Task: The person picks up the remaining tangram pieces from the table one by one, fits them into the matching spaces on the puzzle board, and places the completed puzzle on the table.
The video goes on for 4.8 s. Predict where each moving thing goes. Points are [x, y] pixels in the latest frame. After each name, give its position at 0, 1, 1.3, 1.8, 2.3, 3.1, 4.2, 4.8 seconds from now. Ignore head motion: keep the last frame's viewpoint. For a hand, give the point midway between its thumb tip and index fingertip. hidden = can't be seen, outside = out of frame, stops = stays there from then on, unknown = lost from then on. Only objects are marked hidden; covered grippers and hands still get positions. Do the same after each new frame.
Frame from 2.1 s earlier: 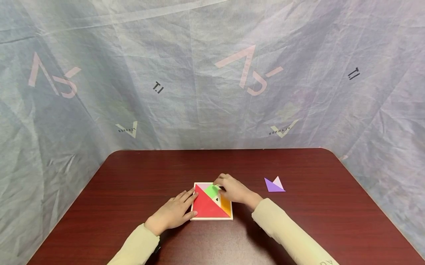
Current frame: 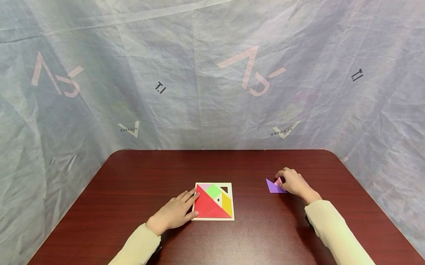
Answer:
small pink triangle tangram piece: [279, 183] [280, 181] [282, 181] [283, 179] [282, 180] [280, 179] [280, 180] [272, 173]
right hand: [279, 181] [281, 180] [283, 180] [282, 180] [285, 180] [282, 181] [282, 178] [275, 173]

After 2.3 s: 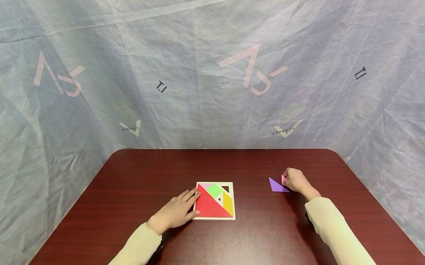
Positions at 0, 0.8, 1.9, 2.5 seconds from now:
small pink triangle tangram piece: [284, 180] [282, 179] [281, 179] [274, 173]
right hand: [287, 180] [283, 180] [284, 178] [276, 172]

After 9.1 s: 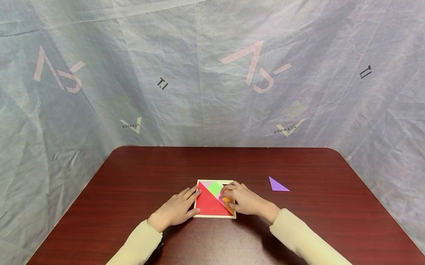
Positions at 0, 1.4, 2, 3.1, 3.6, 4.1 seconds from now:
right hand: [224, 203] [237, 191] [263, 180] [273, 185] [275, 184] [278, 184]

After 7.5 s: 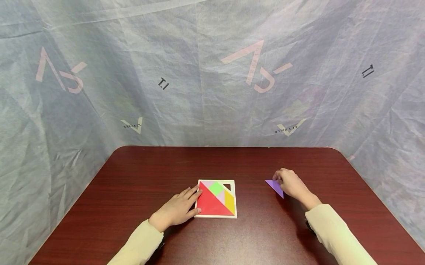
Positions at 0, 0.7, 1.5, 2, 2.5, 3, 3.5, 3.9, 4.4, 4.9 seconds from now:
purple triangle tangram piece: [276, 186] [270, 183] [246, 184] [234, 185] [229, 185] stops
right hand: [279, 181] [272, 177] [249, 178] [237, 179] [231, 179] [230, 179] [230, 181] [228, 182] [224, 188] [225, 188]

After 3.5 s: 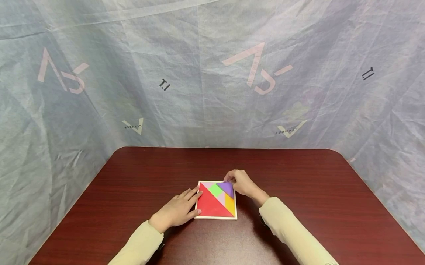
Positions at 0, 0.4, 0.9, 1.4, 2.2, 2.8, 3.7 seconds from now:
right hand: [230, 182] [229, 183] [225, 189] [226, 189] [228, 189] [229, 192] [231, 195]

